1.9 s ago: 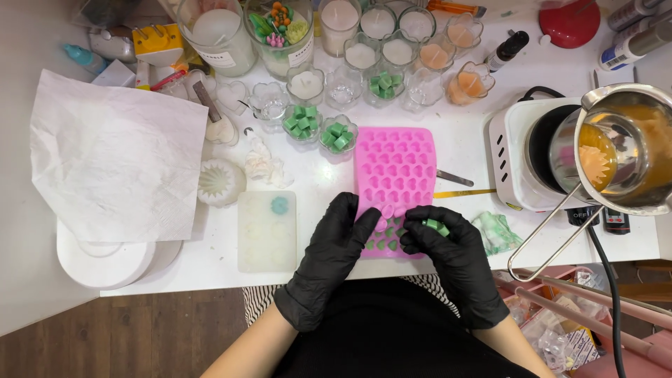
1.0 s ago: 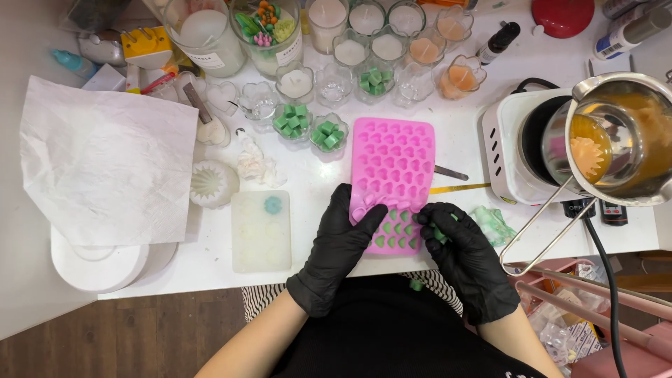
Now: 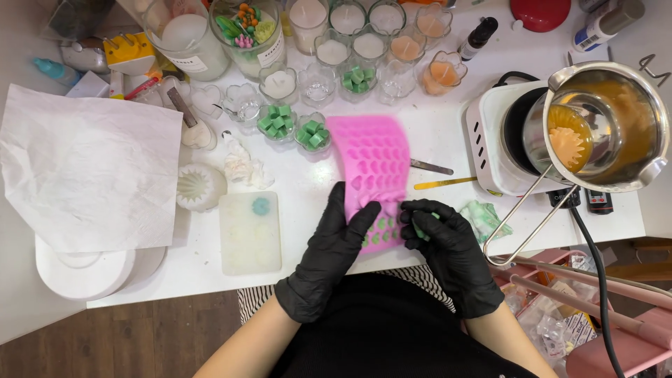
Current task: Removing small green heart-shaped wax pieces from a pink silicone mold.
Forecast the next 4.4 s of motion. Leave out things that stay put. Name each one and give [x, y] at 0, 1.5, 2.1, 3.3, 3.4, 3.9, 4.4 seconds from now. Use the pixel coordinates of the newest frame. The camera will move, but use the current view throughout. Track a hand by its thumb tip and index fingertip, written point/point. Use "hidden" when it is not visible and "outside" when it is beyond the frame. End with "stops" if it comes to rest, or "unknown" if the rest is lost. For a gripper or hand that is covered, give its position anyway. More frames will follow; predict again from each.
pink silicone heart mold: [375, 183] [362, 213] [356, 213] [367, 195] [370, 197] [359, 189] [367, 186]
handful of green wax hearts: [424, 227] [400, 149] hidden [320, 83] stops
left hand: [375, 213]/[352, 182] [338, 227]/[356, 214] [334, 243]/[344, 218] [349, 215]/[357, 198] [358, 219]/[354, 201] [356, 237]/[361, 202] [395, 235]/[395, 204]
right hand: [420, 219]/[411, 205] [384, 154]/[383, 136] [319, 91]/[315, 76] [413, 221]/[402, 218] [415, 227]/[405, 214] [393, 236]/[396, 206] [405, 233]/[412, 206]

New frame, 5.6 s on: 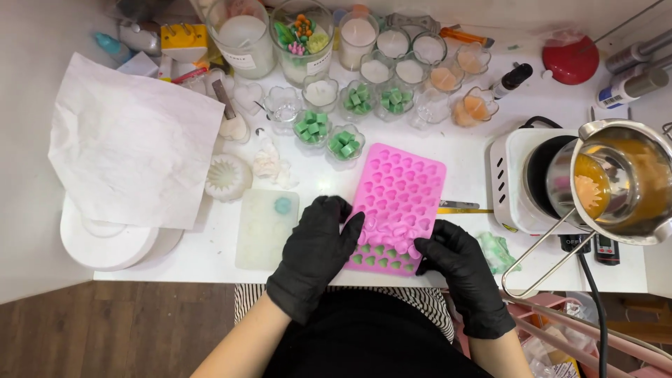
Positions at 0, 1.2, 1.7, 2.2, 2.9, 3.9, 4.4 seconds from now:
pink silicone heart mold: [395, 210] [399, 222] [397, 220] [399, 200] [404, 195] [397, 188] [398, 177]
left hand: [359, 218]/[347, 211] [377, 242]/[386, 205] [369, 214]/[379, 185] [380, 222]/[378, 181] [385, 218]/[385, 173] [375, 215]/[381, 179] [370, 197]/[374, 155]
right hand: [421, 245]/[416, 229] [430, 250]/[425, 209] [399, 245]/[405, 209] [405, 225]/[409, 198] [398, 212]/[408, 184] [419, 213]/[421, 181] [428, 214]/[424, 176]

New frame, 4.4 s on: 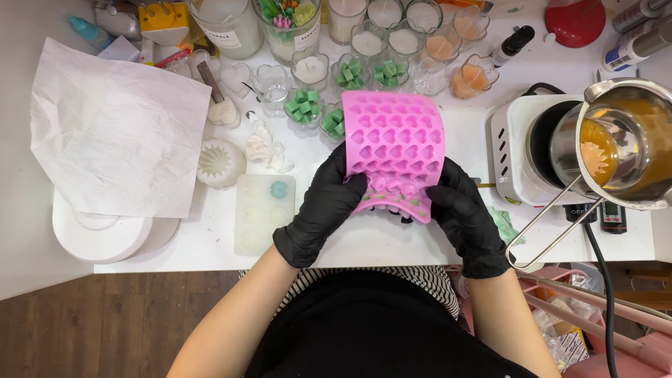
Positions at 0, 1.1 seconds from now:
left hand: [365, 180]/[368, 135] [374, 197]/[374, 156]
right hand: [427, 194]/[421, 155] [396, 193]/[418, 158]

